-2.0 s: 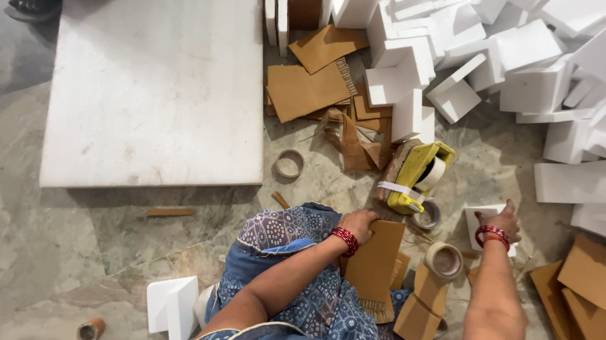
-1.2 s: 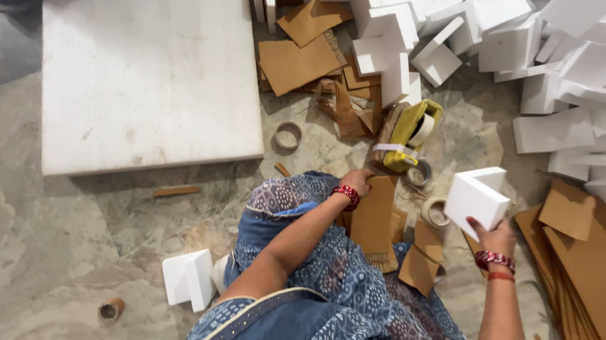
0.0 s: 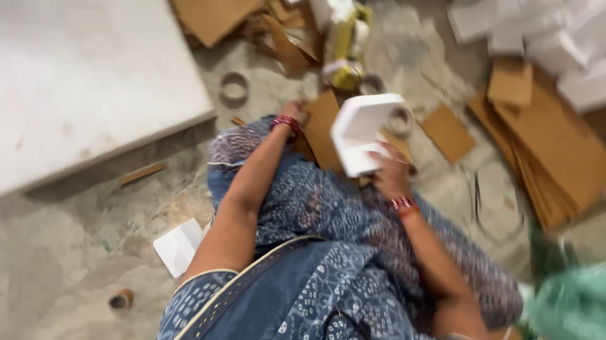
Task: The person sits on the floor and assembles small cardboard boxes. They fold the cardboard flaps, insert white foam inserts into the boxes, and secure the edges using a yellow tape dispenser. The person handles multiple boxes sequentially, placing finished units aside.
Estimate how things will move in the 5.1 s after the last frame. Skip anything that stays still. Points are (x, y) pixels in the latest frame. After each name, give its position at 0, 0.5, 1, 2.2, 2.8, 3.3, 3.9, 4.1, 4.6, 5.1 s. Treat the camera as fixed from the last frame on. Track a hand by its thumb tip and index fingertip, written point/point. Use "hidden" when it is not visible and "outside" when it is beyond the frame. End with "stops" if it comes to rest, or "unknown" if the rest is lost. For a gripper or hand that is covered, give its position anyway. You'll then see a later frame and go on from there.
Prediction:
white L-shaped foam insert: (363, 132) (349, 162) (344, 153) (333, 149) (332, 143) (330, 138) (331, 132) (327, 131) (336, 139) (341, 138)
long brown cardboard sheet: (322, 127) (328, 126) (331, 117) (345, 171) (346, 171) (345, 165) (339, 106) (344, 164) (351, 170) (377, 123)
left hand: (308, 115)/(307, 106) (312, 115)/(313, 103) (314, 108)/(316, 94) (328, 131)/(327, 120) (324, 127)/(331, 121) (323, 136)/(321, 108) (321, 129)/(315, 110) (316, 128)/(312, 112) (330, 129)/(332, 113) (334, 121)/(338, 109)
right hand: (369, 178)/(370, 158) (369, 151)/(361, 136) (367, 148)/(354, 142) (337, 126)/(334, 114) (336, 121)/(340, 104) (330, 131)/(338, 119) (332, 127)/(343, 123) (327, 128)/(339, 123) (332, 131)/(341, 123) (350, 136)/(354, 128)

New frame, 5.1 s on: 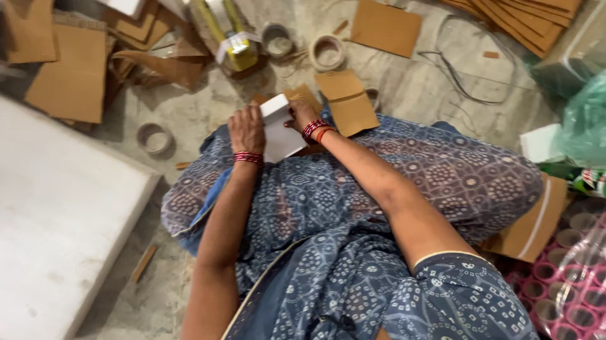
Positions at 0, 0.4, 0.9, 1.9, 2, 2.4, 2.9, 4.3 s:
white L-shaped foam insert: (277, 127) (283, 128) (280, 128) (279, 126) (279, 127) (270, 130) (273, 114) (279, 105)
long brown cardboard sheet: (301, 98) (310, 128) (306, 129) (305, 127) (305, 128) hidden hidden (305, 128)
creased brown cardboard piece: (347, 101) (345, 115) (375, 74) (393, 71) (378, 75) (297, 122) (282, 140) (281, 134)
left hand: (258, 118)/(255, 106) (264, 119)/(263, 101) (264, 121)/(262, 102) (264, 119)/(261, 101) (265, 119)/(261, 101) (264, 120)/(263, 103) (263, 122)/(265, 107) (261, 115)/(266, 97)
right hand: (289, 119)/(289, 108) (355, 109)/(373, 95) (388, 79)/(396, 73) (402, 65)/(363, 62) (383, 68)/(349, 64) (309, 124)/(305, 116) (291, 134)/(292, 127) (281, 155)/(270, 142)

